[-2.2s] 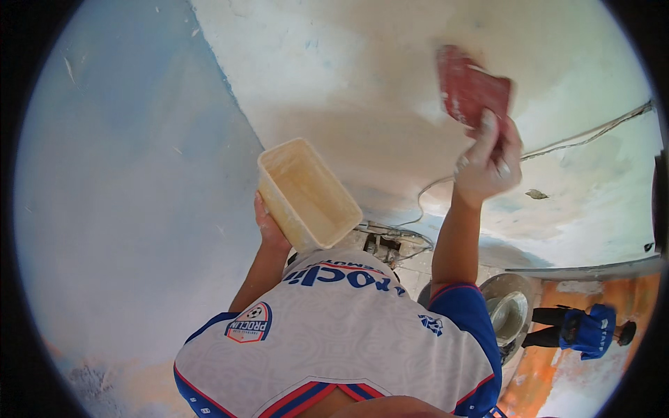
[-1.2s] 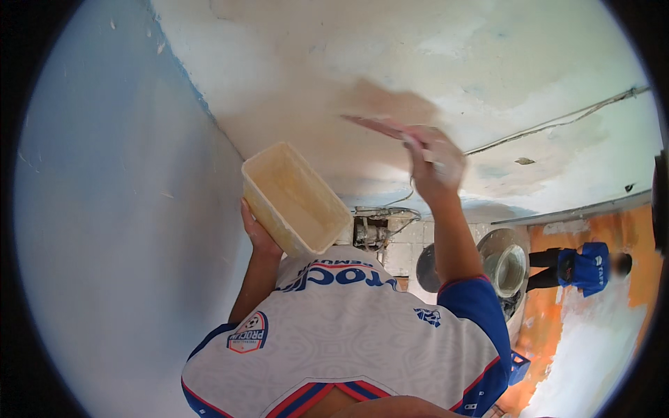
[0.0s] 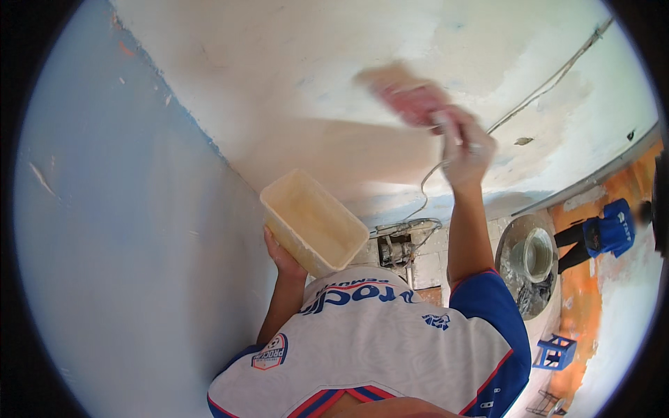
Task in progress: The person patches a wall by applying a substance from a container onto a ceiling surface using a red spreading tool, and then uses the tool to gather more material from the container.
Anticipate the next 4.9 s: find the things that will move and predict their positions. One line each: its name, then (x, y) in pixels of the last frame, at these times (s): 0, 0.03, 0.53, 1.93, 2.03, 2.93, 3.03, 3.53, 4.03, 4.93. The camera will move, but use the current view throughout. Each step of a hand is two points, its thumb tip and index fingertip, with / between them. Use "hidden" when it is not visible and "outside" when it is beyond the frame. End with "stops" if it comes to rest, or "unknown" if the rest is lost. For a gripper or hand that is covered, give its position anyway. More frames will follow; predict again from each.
cream rectangular plastic tub: (313, 223) (314, 221) (324, 219) (443, 227) (439, 227) (378, 209) (366, 211) (345, 228) (341, 231) (320, 231)
red plastic putty spreader: (414, 103) (395, 113) (406, 101) (449, 243) (449, 242) (444, 152) (435, 132) (406, 115) (440, 90) (405, 109)
left hand: (264, 228)/(286, 207) (264, 228)/(286, 207) (271, 226)/(292, 204) (371, 216)/(411, 191) (382, 218)/(406, 188) (320, 218)/(348, 192) (310, 218)/(338, 193) (289, 228)/(318, 206) (283, 226)/(313, 205) (267, 232)/(293, 209)
right hand: (438, 115)/(440, 109) (433, 113)/(436, 107) (440, 110)/(441, 105) (478, 251)/(470, 249) (479, 248)/(473, 246) (468, 159)/(471, 150) (455, 138)/(455, 130) (437, 112)/(437, 104) (455, 104)/(455, 100) (434, 118)/(434, 114)

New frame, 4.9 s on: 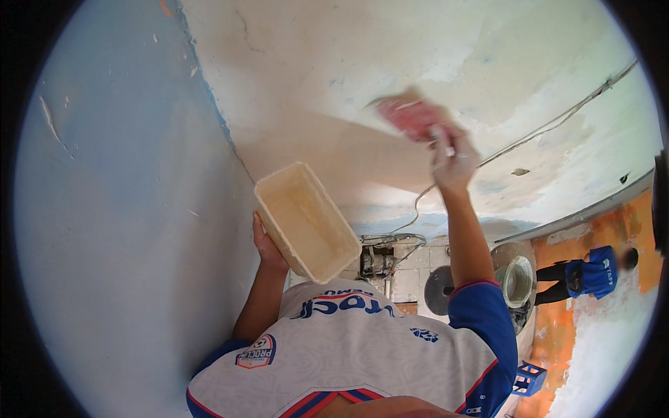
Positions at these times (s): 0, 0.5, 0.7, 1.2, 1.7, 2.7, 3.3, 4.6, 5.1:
cream rectangular plastic tub: (307, 223) (301, 225) (291, 228) (287, 231) (291, 232) (298, 238) (301, 244) (292, 221) (298, 216)
red plastic putty spreader: (413, 117) (460, 117) (433, 123) (485, 112) (390, 138) (455, 110) (479, 96) (396, 123) (407, 104)
left hand: (254, 213)/(284, 196) (249, 221)/(276, 202) (241, 223)/(266, 203) (240, 230)/(262, 210) (241, 232)/(263, 212) (249, 237)/(275, 221) (251, 242)/(279, 225) (248, 232)/(268, 209) (253, 225)/(274, 203)
right hand: (439, 131)/(440, 127) (469, 140)/(469, 138) (450, 141)/(453, 138) (480, 135)/(480, 130) (427, 141)/(425, 133) (472, 132)/(471, 124) (488, 118)/(485, 111) (435, 132)/(439, 126) (442, 121)/(446, 114)

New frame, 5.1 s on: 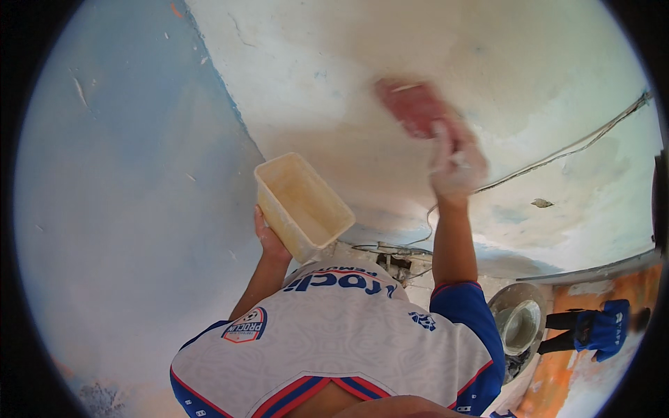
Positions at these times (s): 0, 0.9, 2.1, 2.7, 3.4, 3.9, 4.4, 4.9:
cream rectangular plastic tub: (302, 207) (302, 211) (306, 214) (301, 212) (322, 207) (306, 239) (303, 242) (292, 247)
red plastic putty spreader: (415, 108) (417, 121) (395, 133) (503, 134) (349, 233) (299, 270) (307, 270) (291, 278)
left hand: (257, 206)/(282, 189) (257, 213)/(282, 195) (259, 216)/(285, 200) (260, 205)/(288, 182) (259, 176)/(297, 155) (240, 207)/(278, 190) (235, 203)/(273, 190) (221, 215)/(261, 194)
right hand: (452, 131)/(458, 124) (432, 146)/(441, 145) (424, 150)/(434, 147) (499, 168)/(512, 171) (379, 269)/(387, 266) (324, 298)/(319, 293) (340, 298)/(327, 294) (324, 299)/(312, 295)

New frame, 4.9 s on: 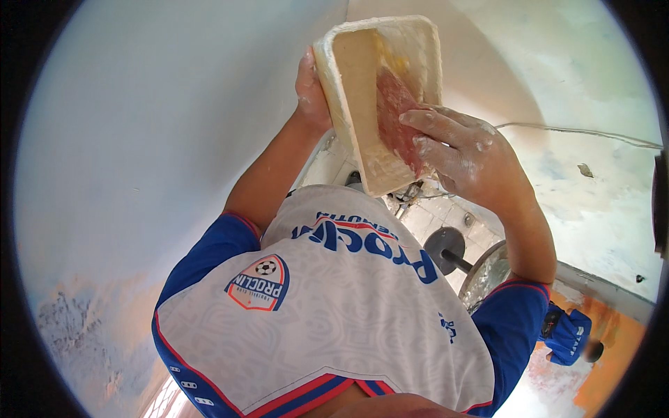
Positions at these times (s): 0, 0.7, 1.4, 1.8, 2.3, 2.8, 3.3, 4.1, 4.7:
cream rectangular plastic tub: (380, 102) (364, 101) (430, 105) (432, 101) (413, 90) (384, 84) (378, 83) (367, 83) (365, 81)
red plastic putty spreader: (401, 123) (377, 126) (533, 117) (579, 83) (622, 80) (575, 56) (591, 84) (571, 62) (576, 63)
left hand: (302, 47)/(360, 37) (284, 59)/(337, 38) (366, 81)/(398, 63) (373, 80)/(406, 65) (358, 55)/(395, 48) (337, 48)/(374, 43) (330, 47)/(367, 42) (316, 53)/(350, 45) (315, 50)/(349, 44)
right hand: (431, 159)/(429, 147) (415, 153)/(414, 151) (559, 138)/(563, 135) (602, 107)/(610, 104) (628, 100)/(632, 99) (596, 88)/(601, 87) (600, 105)/(605, 108) (582, 91)/(587, 91) (603, 99)/(604, 97)

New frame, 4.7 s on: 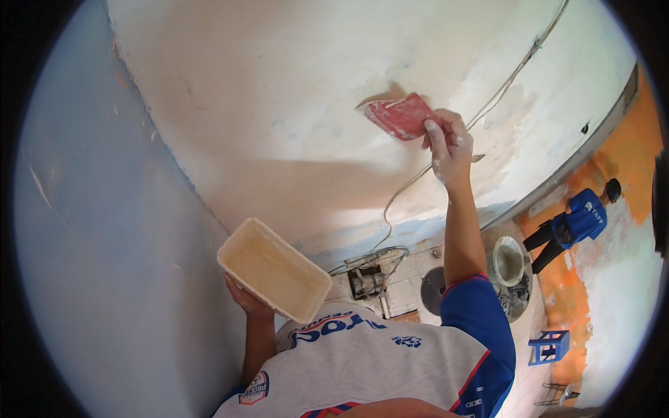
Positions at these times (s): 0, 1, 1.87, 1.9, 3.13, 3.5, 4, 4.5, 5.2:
cream rectangular plastic tub: (274, 271) (275, 268) (283, 263) (283, 262) hidden (285, 264) (285, 265) (279, 260) (289, 260)
red plastic putty spreader: (399, 116) (438, 82) (408, 98) (395, 106) (396, 112) (382, 120) (460, 87) (430, 91) (450, 59)
left hand: (224, 275)/(241, 250) (226, 272)/(244, 248) (236, 269)/(254, 245) (236, 269)/(254, 245) unknown
right hand: (440, 119)/(440, 115) (476, 84)/(475, 77) (443, 103)/(442, 94) (441, 101)/(441, 91) (425, 124)/(428, 115) (426, 121)/(428, 111) (472, 102)/(475, 94) (473, 89)/(472, 79) (482, 66)/(478, 55)

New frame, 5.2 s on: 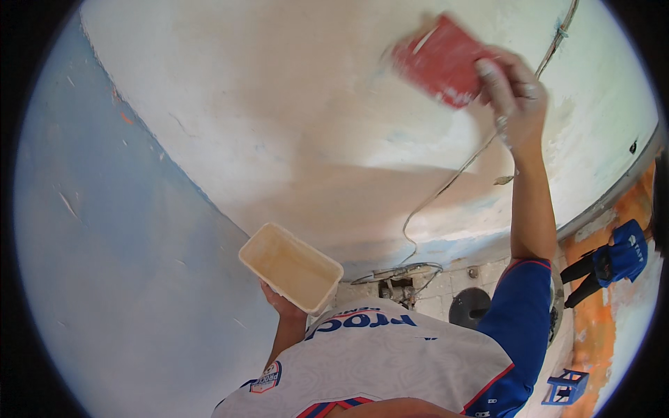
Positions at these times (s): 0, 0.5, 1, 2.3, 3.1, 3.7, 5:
cream rectangular plastic tub: (291, 268) (290, 267) (282, 267) (281, 261) (278, 269) hidden (325, 267)
red plastic putty spreader: (440, 61) (433, 69) (447, 59) (422, 92) (355, 174) (396, 96) (413, 115)
left hand: (260, 276)/(277, 253) (259, 276)/(276, 253) (254, 277)/(270, 254) (247, 270)/(265, 251) (245, 277)/(262, 259) unknown
right hand: (482, 65)/(478, 51) (478, 75)/(472, 62) (484, 77)/(482, 70) (459, 104)/(458, 95) (393, 177)/(386, 171) (416, 125)/(422, 116) (450, 136)/(456, 124)

